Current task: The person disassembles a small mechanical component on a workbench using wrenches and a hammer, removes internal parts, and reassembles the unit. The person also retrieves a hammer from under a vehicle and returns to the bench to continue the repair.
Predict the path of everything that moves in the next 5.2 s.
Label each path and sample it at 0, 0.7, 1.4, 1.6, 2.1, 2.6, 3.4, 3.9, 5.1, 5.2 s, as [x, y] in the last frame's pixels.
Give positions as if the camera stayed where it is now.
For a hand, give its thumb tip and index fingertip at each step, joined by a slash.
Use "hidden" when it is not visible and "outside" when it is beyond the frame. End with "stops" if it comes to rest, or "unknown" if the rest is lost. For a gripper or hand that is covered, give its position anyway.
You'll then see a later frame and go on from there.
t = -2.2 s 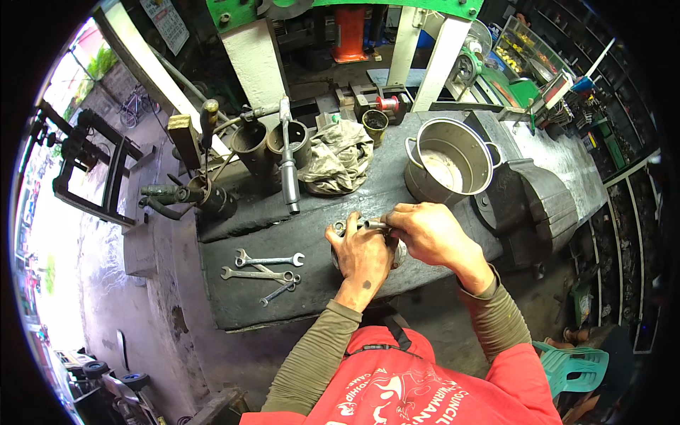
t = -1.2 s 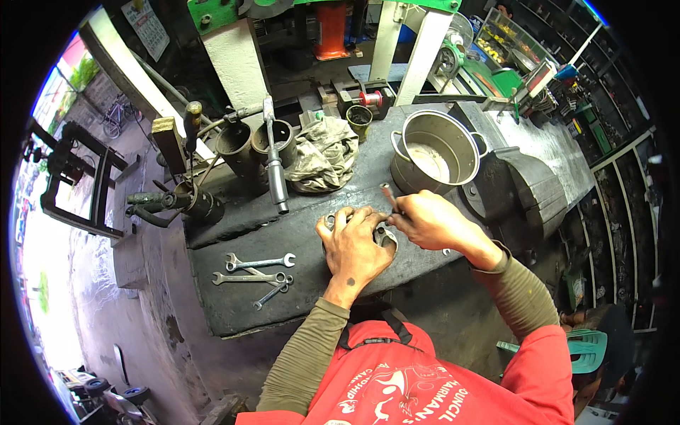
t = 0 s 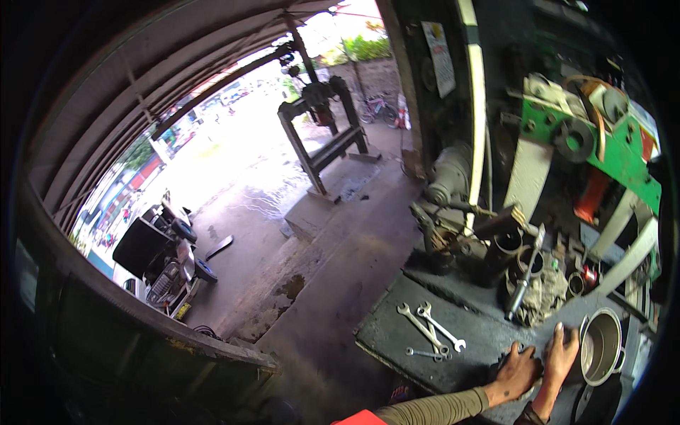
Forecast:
T-handle socket wrench: [555, 348] hidden hidden [562, 356] [555, 368] [548, 380] [539, 378] [540, 377] [541, 373] [537, 370]
left hand: [534, 376]/[531, 375] [526, 380]/[531, 361] [527, 381]/[531, 367] [522, 384]/[527, 370] [532, 380]/[534, 366] [532, 383]/[528, 377] [529, 383]/[532, 373] [526, 384]/[531, 374] stops
right hand: [558, 326]/[565, 325] [524, 343]/[525, 346] [537, 378]/[549, 367] [546, 376]/[544, 377] [568, 370]/[566, 362] [559, 358]/[557, 350] [555, 381]/[565, 378] [543, 372]/[546, 373] [532, 388]/[538, 386] [535, 389]/[540, 381]

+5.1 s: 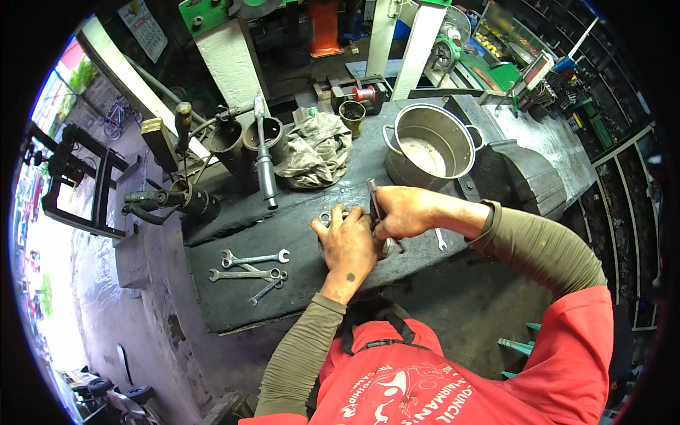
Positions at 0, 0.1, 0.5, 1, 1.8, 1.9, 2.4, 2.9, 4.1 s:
T-handle socket wrench: [378, 216] [372, 216] [389, 217] [371, 230] [381, 240] [389, 232] [394, 208] [402, 202] [382, 241]
starter motor with metal flange: [353, 237] [354, 235] [356, 236] [355, 238] [355, 238] [360, 240] [366, 232] [366, 224] [358, 240]
left hand: [371, 236]/[367, 223] [374, 236]/[367, 224] [380, 233]/[374, 222] [380, 231]/[369, 226] [378, 238]/[372, 223] [381, 235]/[373, 222] [382, 224]/[378, 217] [389, 221]/[385, 214] [380, 241]/[369, 227]
right hand: [382, 237]/[390, 228] [389, 233]/[388, 222] [399, 214]/[408, 193] [383, 225]/[365, 215] [395, 226]/[388, 215] [397, 217]/[385, 207] [397, 223]/[394, 212] [410, 207]/[410, 201] [390, 229]/[386, 221]

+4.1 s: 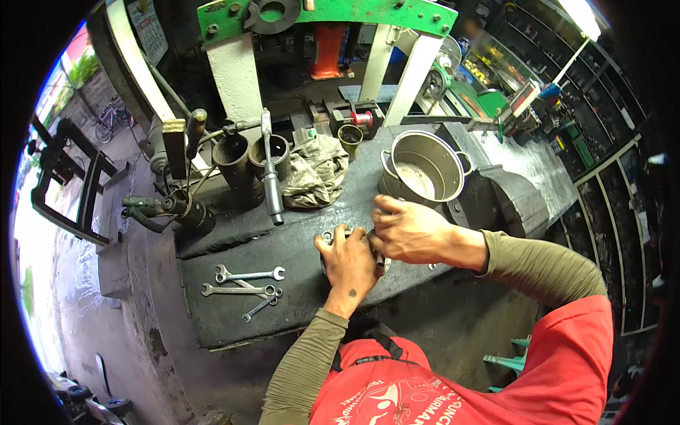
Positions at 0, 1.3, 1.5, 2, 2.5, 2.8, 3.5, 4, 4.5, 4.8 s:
T-handle socket wrench: [380, 255] [389, 230] [395, 231] [388, 233] [390, 244] [391, 234] [389, 236] [389, 238] [383, 233] [381, 235]
left hand: [375, 256]/[365, 243] [383, 243]/[374, 238] [383, 242]/[375, 237] [382, 246]/[373, 239] [378, 248]/[371, 240] [382, 246]/[374, 239] [377, 245]/[368, 237] [382, 248]/[371, 236] [372, 248]/[366, 235] [370, 245]/[366, 230]
right hand: [387, 244]/[384, 236] [399, 218]/[390, 202] [391, 233]/[401, 234] [404, 222]/[394, 202] [397, 240]/[383, 234] [391, 248]/[402, 231] [394, 252]/[384, 239] [396, 223]/[378, 221] [376, 248]/[376, 231] [370, 247]/[371, 229]

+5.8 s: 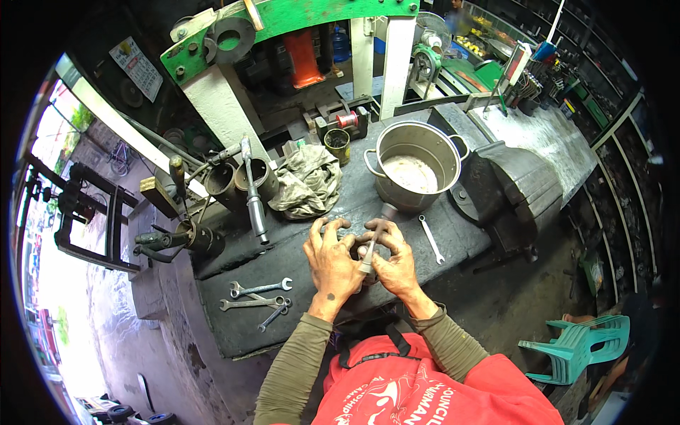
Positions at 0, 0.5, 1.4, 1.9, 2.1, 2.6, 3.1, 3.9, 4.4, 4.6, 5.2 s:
T-handle socket wrench: [374, 240] [387, 241] [388, 251] [440, 227] [439, 233] [429, 233] [387, 265] [376, 277] [377, 282] [379, 281] [377, 276]
starter motor with metal flange: [350, 260] [351, 254] [350, 264] [358, 264] [358, 266] [356, 267] [344, 260] [342, 260] [335, 256] [335, 254] [341, 259]
long thin bolt: hidden hidden hidden [415, 226] [418, 234] [408, 249] stops
left hand: [361, 254]/[358, 237] [365, 251]/[358, 238] [370, 247]/[360, 238] [359, 272]/[361, 234] [358, 290]/[366, 246] [364, 295]/[357, 243] [372, 291]/[370, 265] [376, 282]/[372, 268] [371, 274]/[363, 249] [371, 269]/[362, 245] [372, 290]/[367, 279]
right hand: [360, 253]/[359, 238] [362, 245]/[360, 235] [366, 255]/[365, 242] [419, 223]/[408, 222] [420, 235]/[415, 236] [423, 234]/[433, 224] [379, 263]/[374, 238] [368, 282]/[373, 252] [339, 243]/[364, 216] [337, 239]/[349, 231] [312, 328]/[306, 285]

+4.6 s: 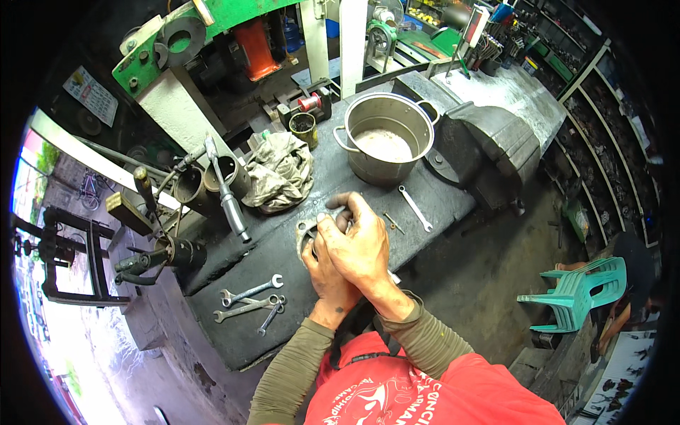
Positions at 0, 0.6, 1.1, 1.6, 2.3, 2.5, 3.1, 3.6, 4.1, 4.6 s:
T-handle socket wrench: [374, 258] [371, 253] [361, 257] [361, 254] [363, 247] [364, 256] [364, 248] [347, 253] [368, 254] [360, 260]
left hand: [361, 248]/[347, 225] [366, 270]/[359, 260] [368, 266]/[360, 254] [367, 263]/[355, 243] [366, 262]/[359, 246] [367, 262]/[360, 247] [364, 263]/[358, 242] [363, 269]/[352, 243] [371, 264]/[357, 236] [366, 266]/[363, 243]
right hand: [322, 223]/[332, 212] [315, 321]/[299, 277] [404, 220]/[377, 241] [342, 224]/[337, 243] [363, 237]/[355, 238] [368, 277]/[362, 248] [351, 258]/[359, 244] [359, 282]/[349, 265] [358, 239]/[347, 249] [354, 266]/[362, 243]

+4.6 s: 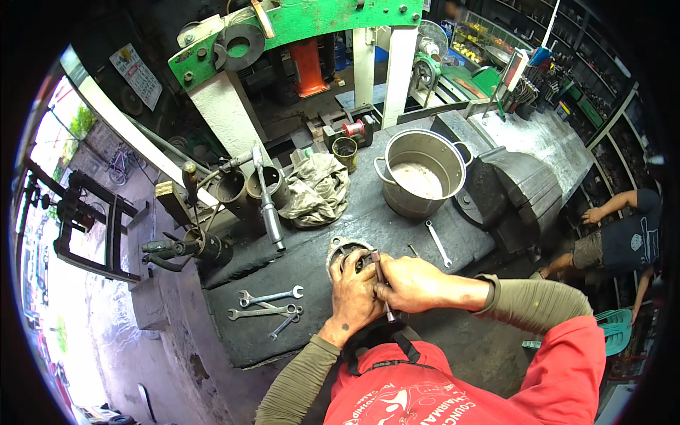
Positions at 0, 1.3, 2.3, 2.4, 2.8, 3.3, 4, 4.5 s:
T-handle socket wrench: [381, 285] [401, 278] [396, 272] [391, 278] [397, 271] [388, 291] [395, 287] [400, 274]
right hand: [376, 289]/[386, 269] [409, 289]/[412, 271] [384, 294]/[404, 267] [384, 302]/[389, 270] [420, 273]/[413, 259] [404, 291]/[387, 288] [409, 280]/[390, 278] [405, 273]/[392, 274]

